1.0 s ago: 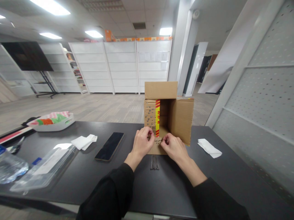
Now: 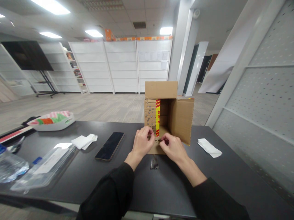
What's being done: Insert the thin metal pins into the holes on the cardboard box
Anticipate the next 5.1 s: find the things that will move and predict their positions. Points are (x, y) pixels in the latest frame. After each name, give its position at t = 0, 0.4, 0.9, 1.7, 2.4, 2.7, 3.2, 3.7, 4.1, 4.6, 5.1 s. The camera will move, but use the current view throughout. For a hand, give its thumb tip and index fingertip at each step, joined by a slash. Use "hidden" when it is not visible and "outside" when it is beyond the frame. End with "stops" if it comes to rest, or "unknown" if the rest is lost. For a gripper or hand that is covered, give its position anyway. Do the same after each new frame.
thin metal pin: (158, 141) (158, 141) (157, 150) (158, 162) stops
right hand: (163, 142)/(162, 143) (164, 143)/(162, 144) (165, 158)/(161, 161) (166, 170)/(162, 171) (166, 171)/(162, 171) (166, 171)/(162, 169) (165, 171)/(162, 170) (166, 152)/(164, 151) (168, 143)/(167, 143) stops

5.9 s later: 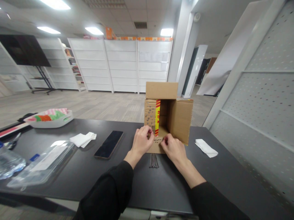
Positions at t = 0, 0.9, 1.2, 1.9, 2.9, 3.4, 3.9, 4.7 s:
thin metal pin: (159, 141) (160, 140) (160, 140) (161, 139) (159, 153) (158, 159) (157, 162) (157, 161)
right hand: (165, 141)/(165, 141) (164, 141)/(164, 141) (164, 140)/(163, 140) (166, 139)/(165, 139) (166, 159)/(161, 159) (165, 164)/(162, 163) (164, 169)/(162, 169) (163, 169)/(161, 168)

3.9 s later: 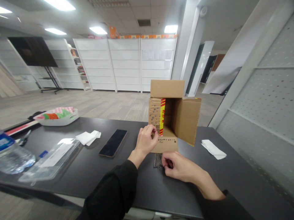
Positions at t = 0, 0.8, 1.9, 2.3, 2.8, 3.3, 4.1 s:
right hand: (170, 170)/(167, 169) (168, 170)/(166, 168) (154, 169)/(155, 159) (155, 168)/(155, 159) (153, 165)/(155, 159) (154, 157)/(155, 159) (161, 138)/(158, 139)

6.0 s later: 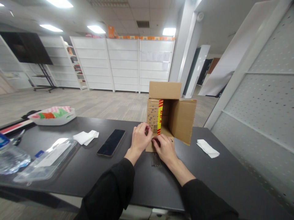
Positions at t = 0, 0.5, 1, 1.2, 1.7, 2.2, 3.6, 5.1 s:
thin metal pin: (152, 139) (154, 150) (152, 158) (152, 159) (151, 159) (150, 159) hidden hidden
right hand: (155, 140)/(153, 142) (158, 150)/(156, 151) (155, 162)/(152, 157) (154, 163)/(151, 157) (151, 164)/(153, 155) (149, 167)/(150, 157) (154, 147)/(152, 152) (156, 140)/(154, 141)

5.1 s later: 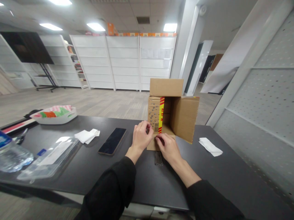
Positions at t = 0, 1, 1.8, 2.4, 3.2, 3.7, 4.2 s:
thin metal pin: (155, 137) (154, 153) (151, 156) (150, 157) hidden hidden hidden
right hand: (158, 138)/(155, 139) (158, 156)/(154, 152) (152, 160)/(152, 155) (150, 164)/(151, 156) (154, 147)/(154, 151) (161, 136)/(159, 138) (161, 135)/(159, 137)

